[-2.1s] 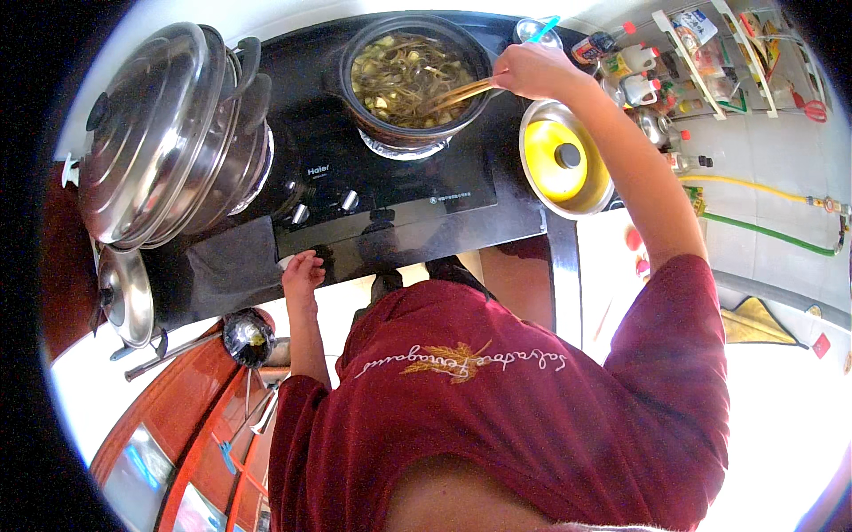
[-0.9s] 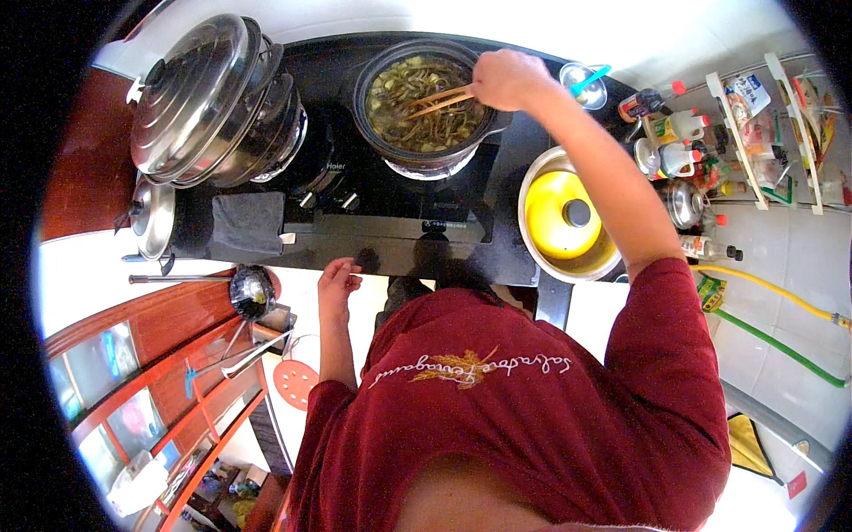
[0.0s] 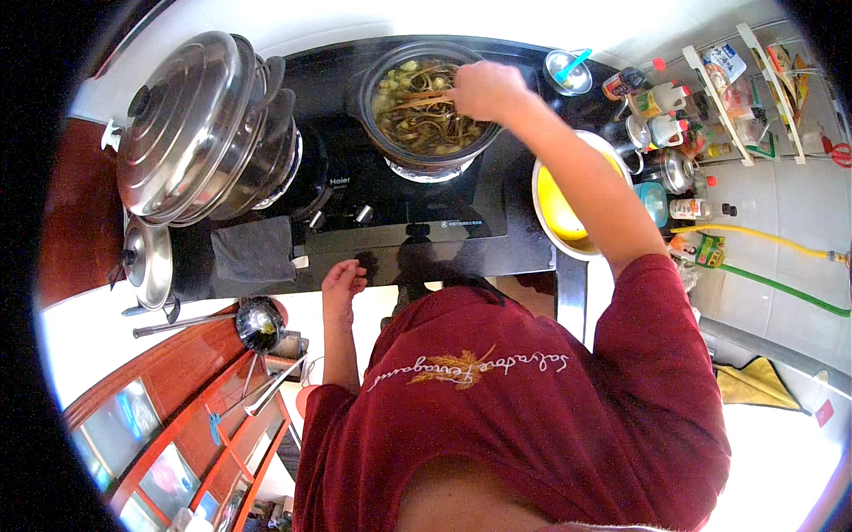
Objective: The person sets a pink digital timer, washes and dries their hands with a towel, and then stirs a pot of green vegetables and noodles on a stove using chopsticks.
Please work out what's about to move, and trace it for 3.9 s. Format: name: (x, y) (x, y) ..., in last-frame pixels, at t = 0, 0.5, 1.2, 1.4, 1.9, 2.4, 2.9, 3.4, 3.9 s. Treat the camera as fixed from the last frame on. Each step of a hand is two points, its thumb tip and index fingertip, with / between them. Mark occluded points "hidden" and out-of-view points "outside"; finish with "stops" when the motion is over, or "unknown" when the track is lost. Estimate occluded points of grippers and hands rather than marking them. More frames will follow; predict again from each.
pair of wooden chopsticks: (434, 98) (465, 77) (463, 75) (446, 98) (472, 119) (478, 116) (451, 119) (441, 104) (440, 89)
right hand: (462, 96)/(470, 92) (493, 80)/(510, 83) (491, 83)/(495, 79) (464, 112)/(468, 110) (499, 130)/(499, 123) (512, 90)/(514, 83) (483, 88)/(494, 85) (475, 87)/(489, 90) (495, 86)/(508, 87)

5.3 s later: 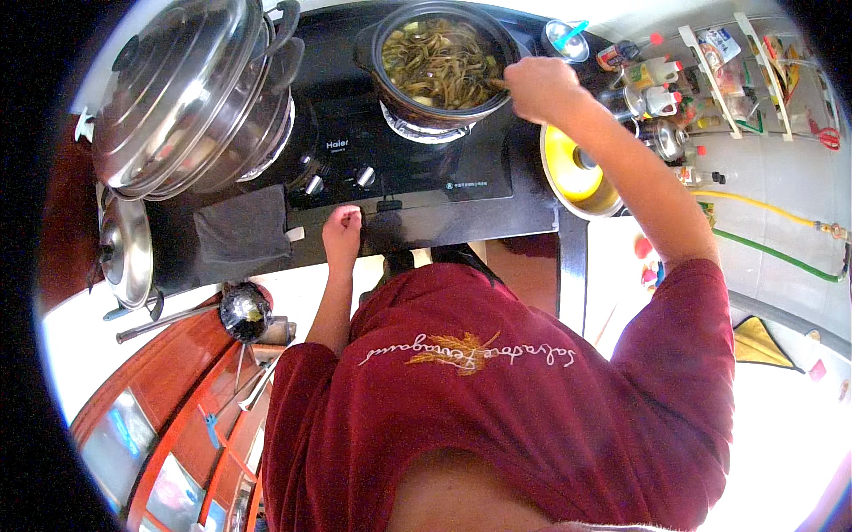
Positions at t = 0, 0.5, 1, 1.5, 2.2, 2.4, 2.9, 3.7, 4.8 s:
pair of wooden chopsticks: (498, 84) (486, 89) (483, 72) (489, 40) (481, 70) (510, 59) (527, 70) (628, 190) (583, 242)
left hand: (356, 213)/(355, 209) (352, 231)/(354, 230) (356, 229)/(358, 227) (356, 230)/(359, 229) (356, 233)/(357, 230) (352, 235)/(353, 232) (359, 231)/(360, 227) (365, 225)/(367, 221) (476, 236)/(475, 233)
right hand: (528, 95)/(525, 89) (506, 74)/(516, 63) (514, 66)/(532, 67) (518, 45)/(526, 61) (509, 75)/(522, 80) (545, 75)/(556, 87) (560, 93)/(563, 110) (621, 227)/(604, 221) (585, 275)/(590, 270)

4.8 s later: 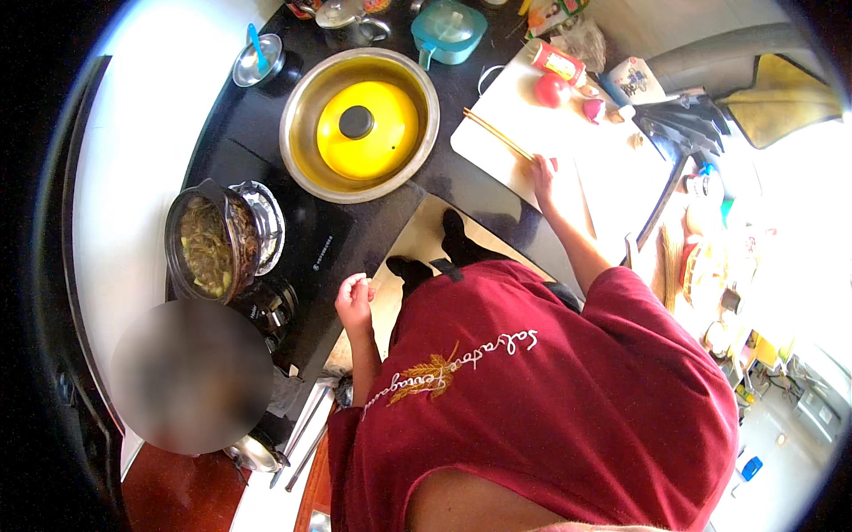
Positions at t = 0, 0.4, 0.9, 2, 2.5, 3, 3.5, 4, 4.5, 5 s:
black and silver stove knob: (286, 297) (286, 297) (286, 297) (286, 297) (286, 297) (286, 297) (280, 294) (274, 292) (268, 290) (267, 280)
left hand: (364, 280)/(364, 275) (365, 277)/(366, 271) (360, 283)/(360, 278) (333, 339)/(332, 334) (410, 378)/(410, 374) (447, 408)/(441, 404) (482, 423)/(480, 419) (481, 414)/(479, 410) (477, 390)/(476, 386) (476, 391)/(475, 387)
right hand: (534, 169)/(535, 159) (540, 165)/(545, 152) (500, 138)/(499, 131) (392, 237)/(405, 239) (447, 283)/(452, 277) (488, 367)/(493, 357) (488, 391)/(494, 384) (361, 348)/(363, 341) (267, 298)/(259, 281) (264, 288)/(262, 273)

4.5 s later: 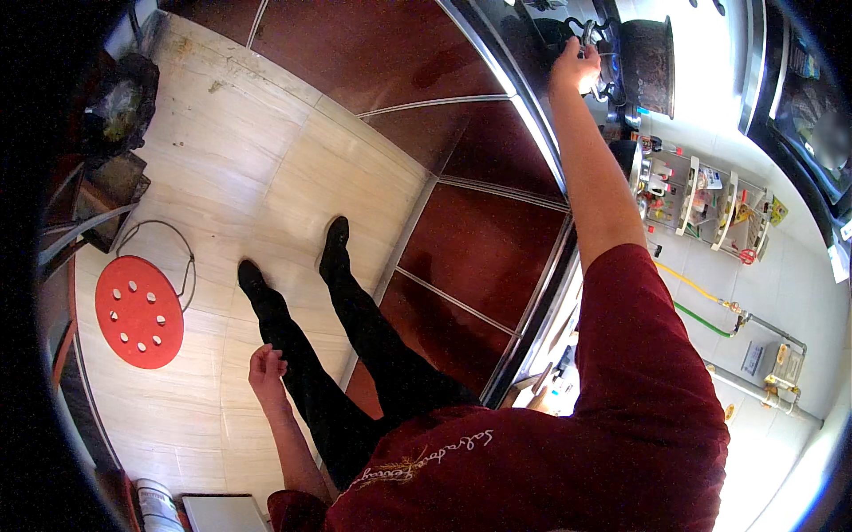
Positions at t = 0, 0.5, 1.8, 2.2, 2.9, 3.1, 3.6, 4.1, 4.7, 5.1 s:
left hand: (272, 353)/(269, 347) (265, 352)/(265, 346) (268, 347)/(266, 341) (268, 347)/(266, 341) (268, 345)/(267, 340) (268, 345)/(268, 339) (255, 345)/(254, 338) (256, 351)/(252, 341) (440, 265)/(431, 254) (507, 226)/(499, 216)
right hand: (570, 39)/(587, 48) (574, 42)/(585, 53) (573, 42)/(585, 52) (574, 42)/(585, 52) (574, 44)/(583, 52) (574, 44)/(583, 52) (560, 60)/(583, 56) (431, 314)/(429, 316) (498, 292)/(492, 288) (538, 267)/(531, 263)

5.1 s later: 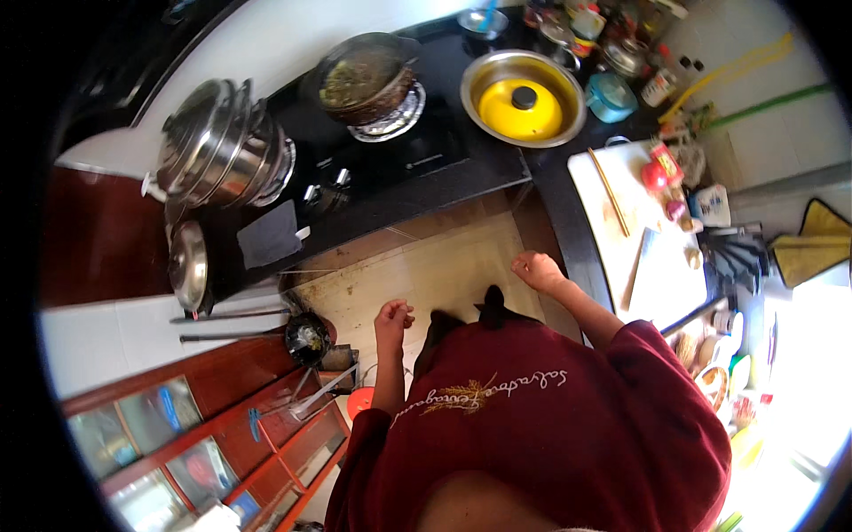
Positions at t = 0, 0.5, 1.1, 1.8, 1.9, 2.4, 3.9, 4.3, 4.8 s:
left hand: (402, 308)/(403, 303) (428, 246)/(432, 244) (443, 223)/(448, 207) (430, 245)/(438, 206) (435, 245)/(443, 211) (454, 248)/(460, 240) (673, 155)/(669, 147) (686, 145)/(686, 146) (688, 127)/(689, 133)
right hand: (513, 270)/(516, 266) (502, 265)/(512, 273) (487, 253)/(494, 259) (477, 250)/(486, 255) (478, 251)/(488, 257) (599, 224)/(600, 223) (705, 183)/(711, 181) (718, 173)/(721, 171) (690, 169)/(689, 173)

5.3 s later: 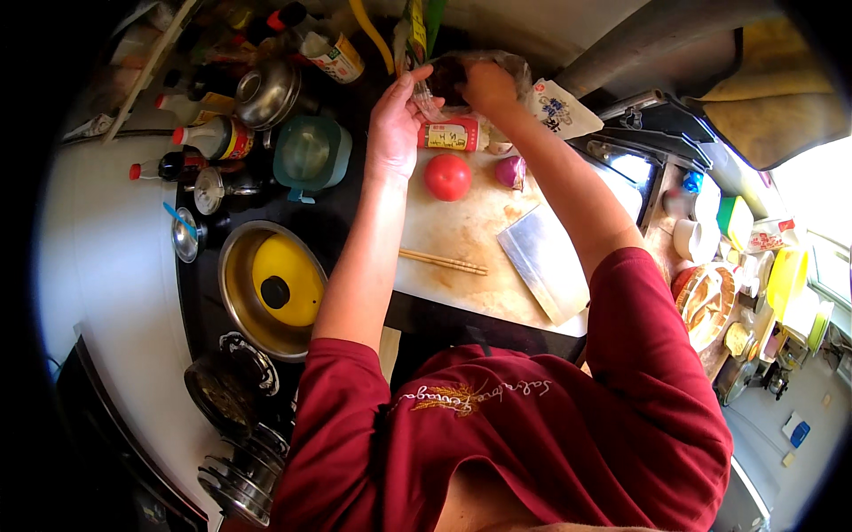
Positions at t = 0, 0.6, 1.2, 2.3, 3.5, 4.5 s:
pair of wooden chopsticks: (439, 261) (439, 261) (439, 261) (439, 261) (439, 261) (443, 207)
handful of dried brown spices: hidden hidden hidden (424, 211) (214, 436) hidden
left hand: (400, 76)/(425, 70) (402, 79)/(427, 73) (404, 86)/(424, 80) (389, 196)/(418, 177) (201, 436)/(200, 429) (339, 428)/(343, 421)
right hand: (467, 85)/(463, 68) (470, 92)/(465, 77) (456, 89)/(459, 77) (438, 200)/(427, 205) (307, 445)/(294, 441) (490, 240)/(483, 225)

